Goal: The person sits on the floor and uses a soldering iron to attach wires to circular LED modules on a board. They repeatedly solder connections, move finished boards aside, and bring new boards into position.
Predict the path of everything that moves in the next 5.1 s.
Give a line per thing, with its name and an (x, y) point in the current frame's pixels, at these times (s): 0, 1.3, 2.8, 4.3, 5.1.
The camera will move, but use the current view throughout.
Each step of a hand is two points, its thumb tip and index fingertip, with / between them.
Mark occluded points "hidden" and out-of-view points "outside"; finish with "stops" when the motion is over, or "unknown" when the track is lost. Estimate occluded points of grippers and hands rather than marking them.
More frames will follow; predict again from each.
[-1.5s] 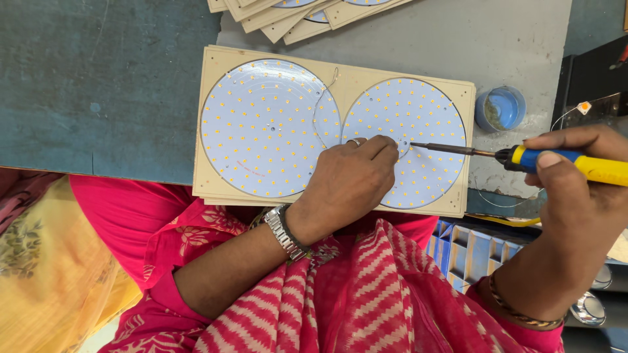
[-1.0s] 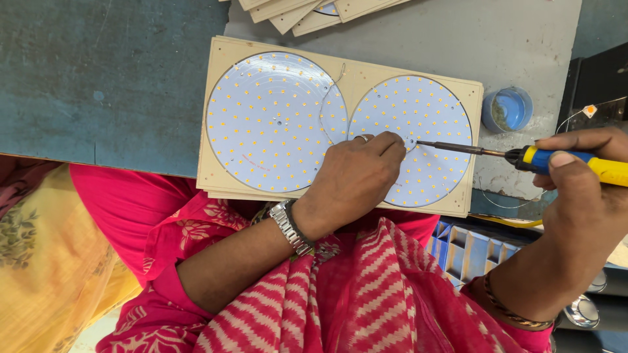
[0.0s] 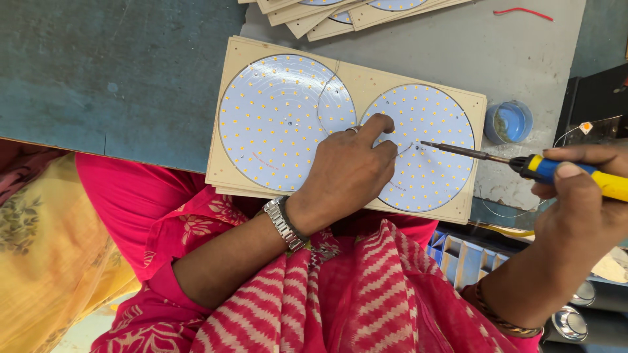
yellow and blue soldering iron: (548, 170) (533, 170) (552, 175) (471, 121) (464, 124)
thin solder wire: (325, 131) (324, 125) (207, 125) (247, 99) (245, 101)
left hand: (388, 160)/(383, 158) (385, 157)/(382, 155) (262, 134)/(258, 127) (314, 133)/(308, 131) (313, 130)/(307, 129)
right hand: (571, 172)/(562, 165) (542, 177)/(536, 160) (576, 171)/(568, 164) (477, 115)/(478, 113) (461, 122)/(469, 115)

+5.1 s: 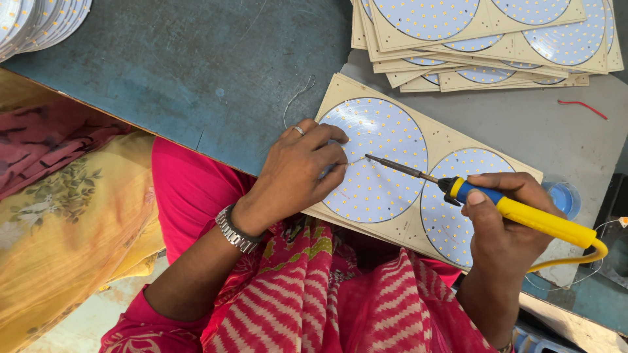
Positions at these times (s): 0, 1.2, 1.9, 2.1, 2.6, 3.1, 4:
yellow and blue soldering iron: (476, 194) (465, 196) (467, 200) (477, 208) (482, 214) stops
thin solder wire: (289, 127) (279, 136) (279, 130) (276, 148) (280, 151) (280, 151) (248, 133)
left hand: (342, 166)/(337, 164) (338, 169)/(334, 166) (323, 169)/(317, 165) (336, 179)/(332, 175) (347, 184)/(343, 180) (347, 181)/(341, 177) (321, 152)/(318, 149)
right hand: (474, 192)/(481, 187) (463, 194)/(471, 188) (461, 200)/(467, 195) (476, 206)/(483, 203) (481, 214)/(488, 209) (478, 209)/(484, 206) (472, 210)/(478, 207)

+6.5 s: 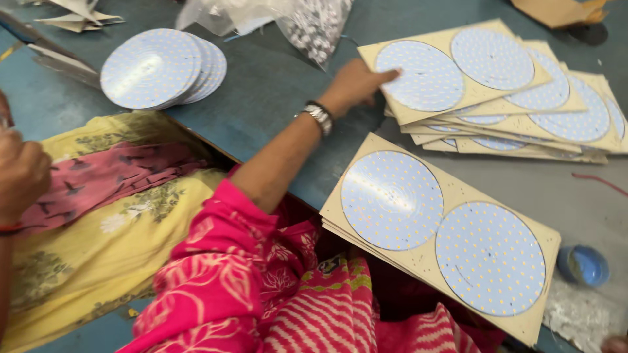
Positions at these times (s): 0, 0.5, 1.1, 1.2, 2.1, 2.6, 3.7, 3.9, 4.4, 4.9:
yellow and blue soldering iron: hidden (528, 278) (495, 252) (492, 247) (480, 245) (483, 240) (498, 251) (494, 251) (489, 247) (483, 246)
beige board with two round LED modules: (455, 69) (425, 94) stops
left hand: (407, 68)/(384, 89) (352, 186)/(356, 186) (357, 204)/(352, 200) (357, 204)/(353, 200) (360, 203)/(356, 199) (362, 202)/(359, 197) (373, 208)/(369, 205) stops

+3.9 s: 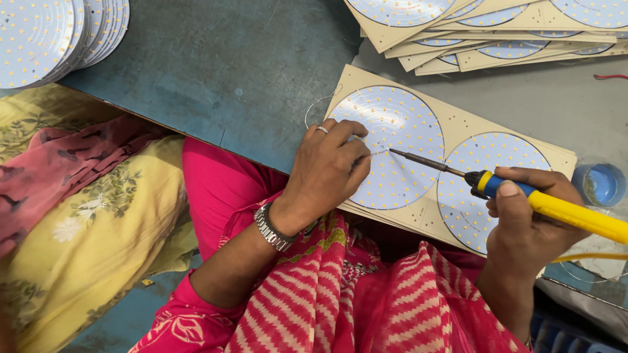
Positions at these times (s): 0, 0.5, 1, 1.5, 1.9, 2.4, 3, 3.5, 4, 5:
yellow and blue soldering iron: (506, 188) (501, 185) (496, 186) (491, 190) (504, 199) (515, 198) (522, 199) (521, 196) (522, 191) (493, 208)
thin solder wire: (307, 125) (307, 124) (307, 124) (312, 126) (359, 154) (303, 117) (305, 115) (307, 115) (307, 119) (310, 121)
left hand: (369, 158)/(364, 156) (369, 156)/(365, 155) (369, 156)/(364, 153) (366, 155)/(359, 153) (347, 159)/(342, 155) (333, 159)/(328, 157) (319, 159)/(317, 161) (324, 162)/(321, 164) (331, 167)/(327, 168) (351, 159)/(346, 158)
right hand: (511, 184)/(509, 179) (504, 182)/(506, 174) (493, 185)/(496, 178) (486, 186)/(485, 179) (504, 200)/(501, 190) (538, 211)/(521, 188) (540, 216)/(524, 191) (541, 212)/(523, 193) (539, 209)/(527, 191) (499, 209)/(494, 199)

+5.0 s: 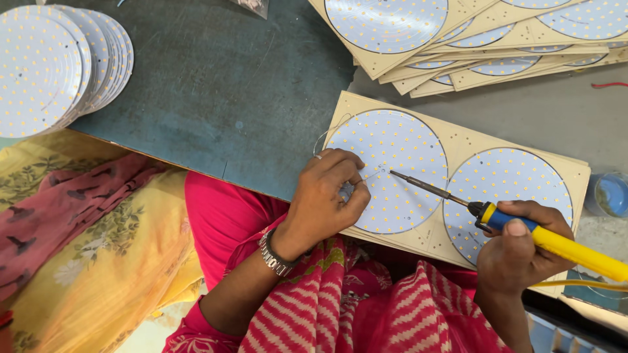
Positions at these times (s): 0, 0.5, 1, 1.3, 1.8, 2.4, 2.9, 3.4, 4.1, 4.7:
yellow and blue soldering iron: (510, 224) (510, 228) (611, 239) (625, 264) outside outside outside outside outside outside
thin solder wire: (316, 149) (316, 150) (317, 150) (318, 146) (377, 166) (447, 189) (438, 190) stops
left hand: (360, 183)/(354, 183) (360, 186)/(352, 186) (359, 186)/(351, 186) (358, 183)/(349, 183) (399, 184)/(397, 178) (491, 241)/(488, 236) (488, 243)/(485, 235) (489, 243)/(487, 235) (493, 243)/(490, 235) (493, 240)/(491, 234)
right hand: (517, 225)/(510, 214) (511, 232)/(509, 219) outside/(615, 240) outside/(618, 264) outside/(624, 270) outside outside outside outside outside

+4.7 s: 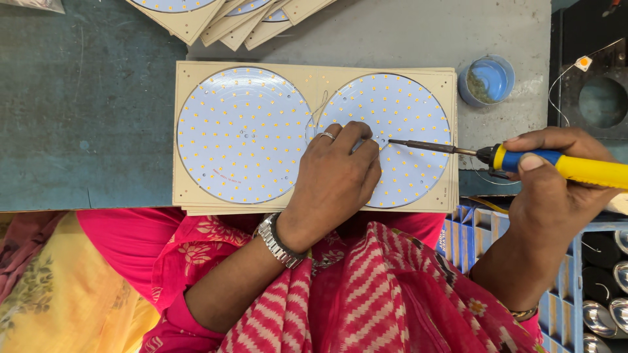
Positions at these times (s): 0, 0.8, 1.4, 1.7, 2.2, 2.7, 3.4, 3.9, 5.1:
yellow and blue soldering iron: (523, 160) (542, 153) (540, 151) (535, 158) (530, 161) (532, 158) (527, 149) (522, 150) (544, 151)
thin solder wire: (307, 130) (286, 140) (287, 140) (288, 141) (288, 141) (288, 141) (289, 141) (290, 140) (137, 135)
left hand: (374, 159)/(370, 154) (360, 156)/(354, 155) (362, 157)/(355, 154) (362, 157)/(356, 154) (363, 158)/(357, 153) (362, 158)/(357, 154) (365, 156)/(359, 151) (364, 152)/(359, 150) (227, 135)/(216, 130)
right hand: (525, 153)/(526, 147) (558, 156)/(554, 150) (551, 151)/(552, 147) (537, 157)/(542, 149) (532, 160)/(532, 150) (539, 160)/(541, 151) (538, 149)/(536, 140) (529, 148)/(530, 138) (558, 150)/(568, 147)

